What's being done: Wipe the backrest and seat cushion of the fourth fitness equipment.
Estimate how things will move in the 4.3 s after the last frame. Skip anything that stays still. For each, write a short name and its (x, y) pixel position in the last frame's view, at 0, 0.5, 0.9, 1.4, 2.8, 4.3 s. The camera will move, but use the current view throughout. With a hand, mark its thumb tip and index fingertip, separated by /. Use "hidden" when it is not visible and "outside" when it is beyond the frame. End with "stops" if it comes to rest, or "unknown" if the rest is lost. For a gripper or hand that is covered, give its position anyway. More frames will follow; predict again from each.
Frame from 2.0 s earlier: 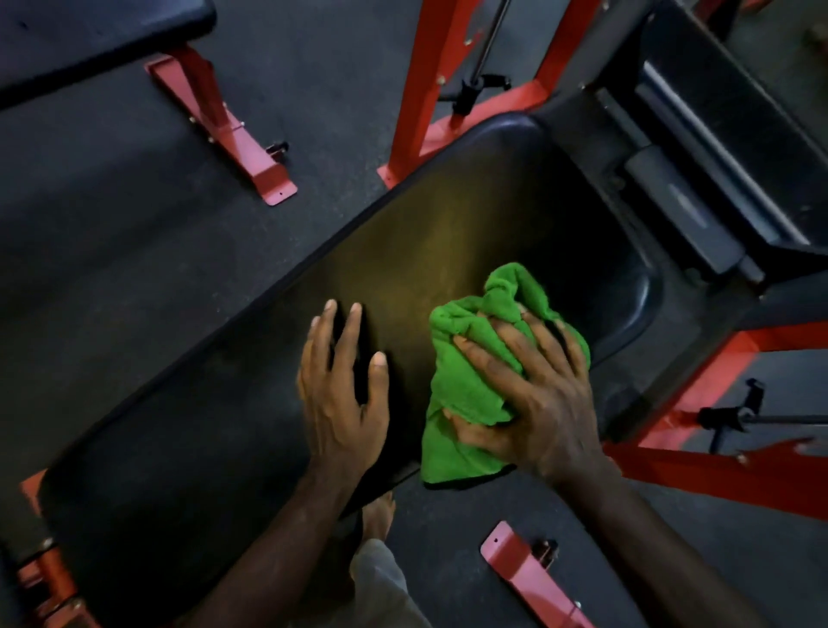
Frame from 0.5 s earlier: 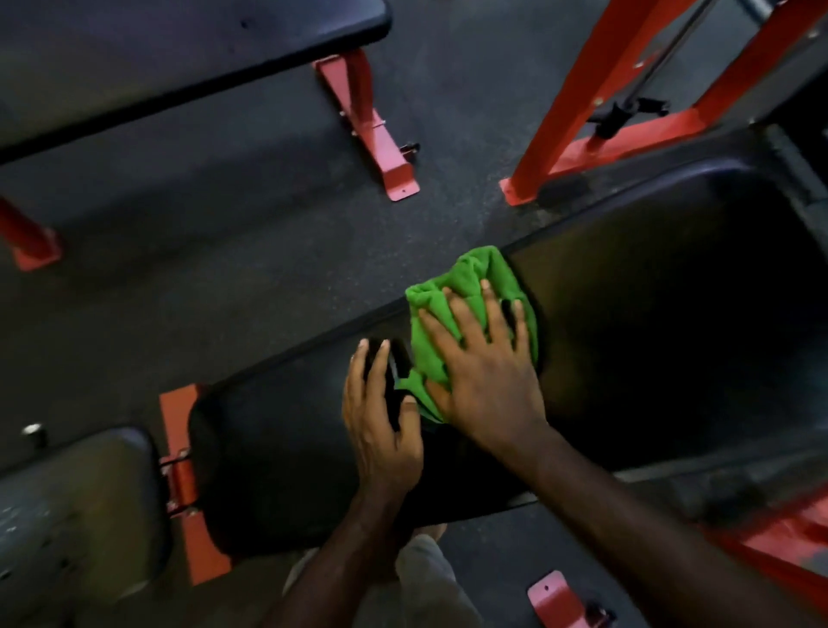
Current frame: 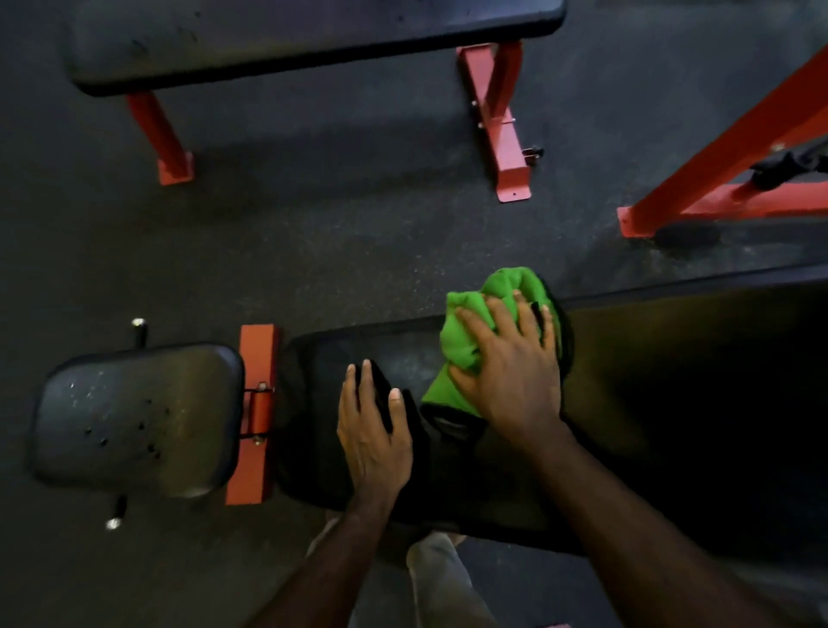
green cleaning cloth: (489, 339) (375, 357) (312, 383) (283, 393) (298, 404) (283, 398)
left hand: (392, 390)/(366, 365) (311, 421)/(294, 406) (275, 430)/(267, 417) (249, 459)/(252, 449) (153, 398)/(142, 378) (127, 391)/(95, 368)
right hand: (453, 367)/(466, 311) (347, 391)/(350, 339) (304, 422)/(289, 383) (271, 425)/(257, 389) (277, 446)/(285, 406) (265, 430)/(263, 391)

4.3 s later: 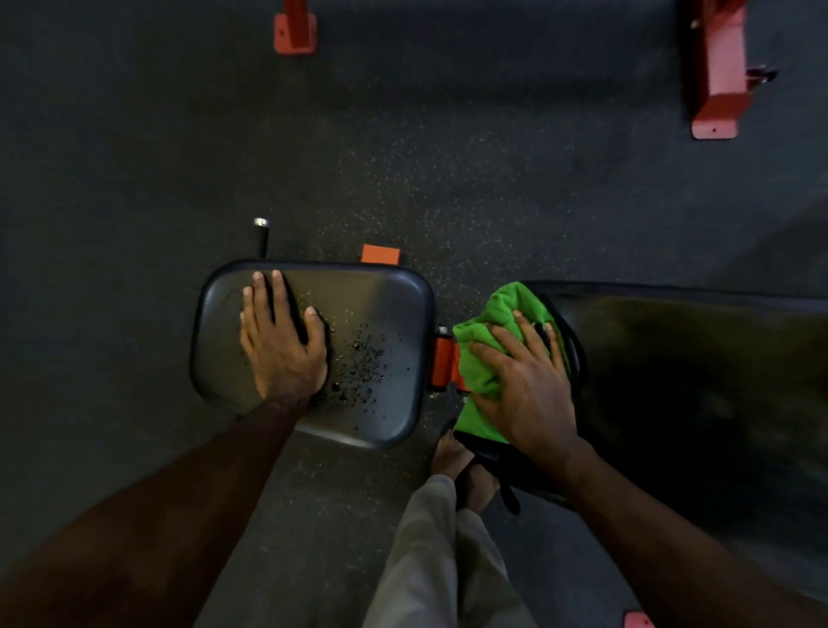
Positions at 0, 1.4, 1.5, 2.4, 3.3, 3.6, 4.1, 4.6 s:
green cleaning cloth: (502, 356) (386, 348) (381, 361) (362, 340) (359, 320) (358, 314) (367, 323) (383, 317)
left hand: (308, 311)/(271, 277) (285, 318)/(263, 279) stops
right hand: (474, 391)/(475, 343) (350, 349)/(391, 306) (348, 364)/(395, 326) (319, 350)/(357, 299) (332, 348)/(340, 283) (309, 329)/(343, 271) (344, 343)/(359, 280) (351, 321)/(407, 283)

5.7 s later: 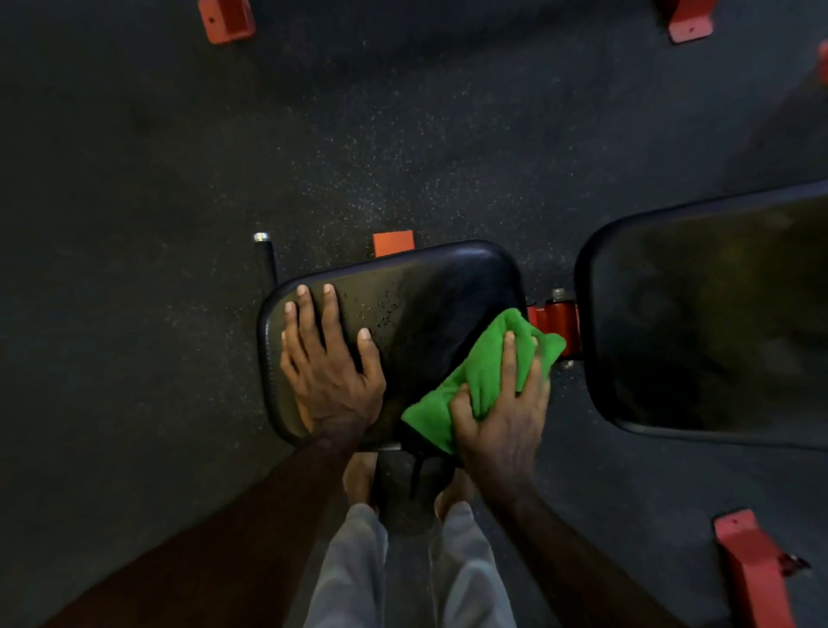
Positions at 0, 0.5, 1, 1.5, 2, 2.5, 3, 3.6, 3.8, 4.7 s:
green cleaning cloth: (484, 375) (459, 332) (455, 294) (390, 301) (322, 314) (287, 363) (291, 353) (324, 407) (357, 415) (407, 410)
left hand: (359, 332)/(319, 294) (361, 332)/(321, 293) (359, 331)/(321, 292) (245, 349)/(277, 355) (253, 348)/(289, 349) (247, 384)/(281, 372) (230, 368)/(265, 359) (240, 362)/(266, 358) (249, 359)/(265, 345) (267, 345)/(282, 337)
right hand: (458, 390)/(511, 334) (412, 360)/(442, 284) (432, 323)/(439, 250) (362, 329)/(379, 251) (280, 354)/(294, 276) (283, 415)/(248, 353) (270, 399)/(263, 326) (314, 476)/(286, 402) (317, 468)/(338, 378) (369, 472)/(378, 390)

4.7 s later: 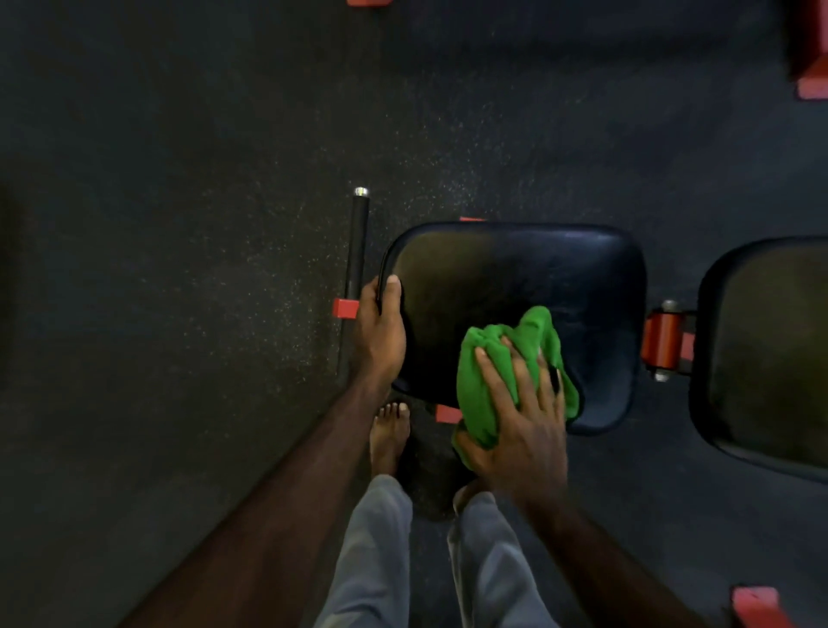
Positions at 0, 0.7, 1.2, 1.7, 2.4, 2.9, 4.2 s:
green cleaning cloth: (512, 375) (435, 330) (430, 281) (432, 246) (447, 261) (528, 253) (588, 262)
left hand: (390, 280)/(398, 279) (376, 298)/(414, 301) (347, 292)/(393, 293) (332, 314)/(382, 310) (365, 294)/(384, 289) (463, 266)/(445, 232) (561, 276)/(521, 231)
right hand: (456, 429)/(489, 349) (402, 374)/(391, 301) (418, 308)/(397, 245) (389, 262)/(409, 214) (418, 286)/(430, 215) (481, 277)/(510, 220) (571, 278)/(596, 214)

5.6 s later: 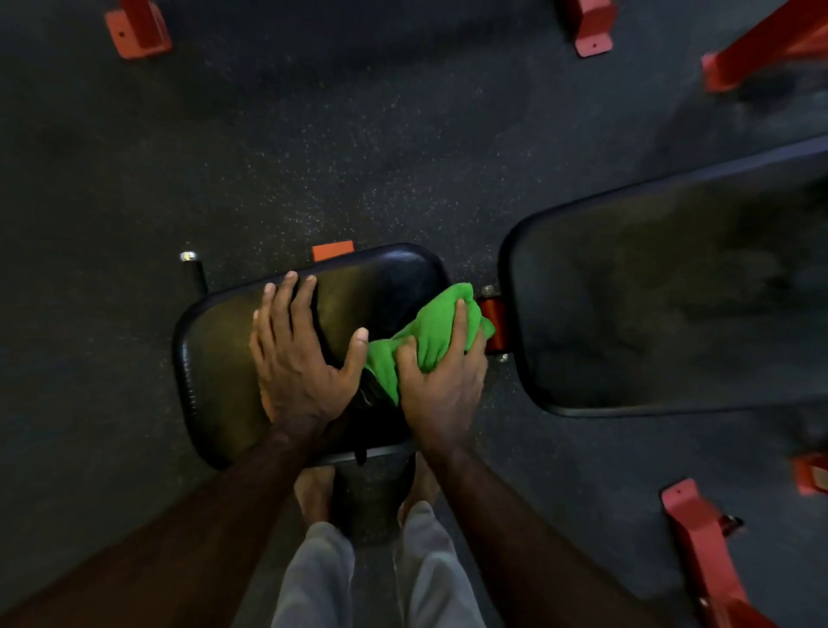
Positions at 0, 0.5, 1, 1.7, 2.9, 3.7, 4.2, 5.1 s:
green cleaning cloth: (432, 339) (427, 344) (422, 349) (409, 415) (298, 420) (196, 339) (210, 339) (355, 284)
left hand: (358, 329)/(304, 281) (357, 331)/(304, 282) (356, 329)/(304, 282) (287, 335)/(274, 305) (177, 400)/(228, 390) (154, 425)/(209, 405) (160, 402)/(175, 366) (270, 366)/(225, 328)
right hand: (405, 344)/(461, 302) (403, 352)/(454, 304) (403, 355)/(455, 306) (360, 466)/(407, 370) (271, 501)/(261, 405) (160, 403)/(165, 322) (204, 391)/(189, 315) (340, 314)/(359, 240)

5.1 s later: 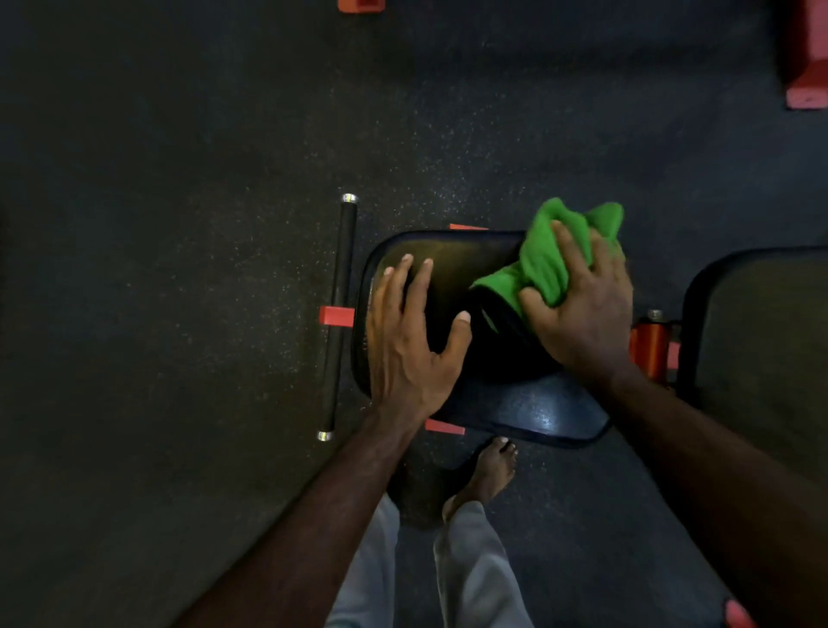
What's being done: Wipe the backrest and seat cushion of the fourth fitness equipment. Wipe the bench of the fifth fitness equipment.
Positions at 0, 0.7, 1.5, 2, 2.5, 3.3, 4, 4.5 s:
green cleaning cloth: (550, 263) (578, 355) (563, 473) hidden hidden hidden hidden hidden
left hand: (459, 312)/(424, 264) (467, 324)/(430, 268) (512, 461)/(514, 436) unknown
right hand: (528, 287)/(566, 222) (527, 372)/(595, 327) (526, 472)/(565, 371) unknown

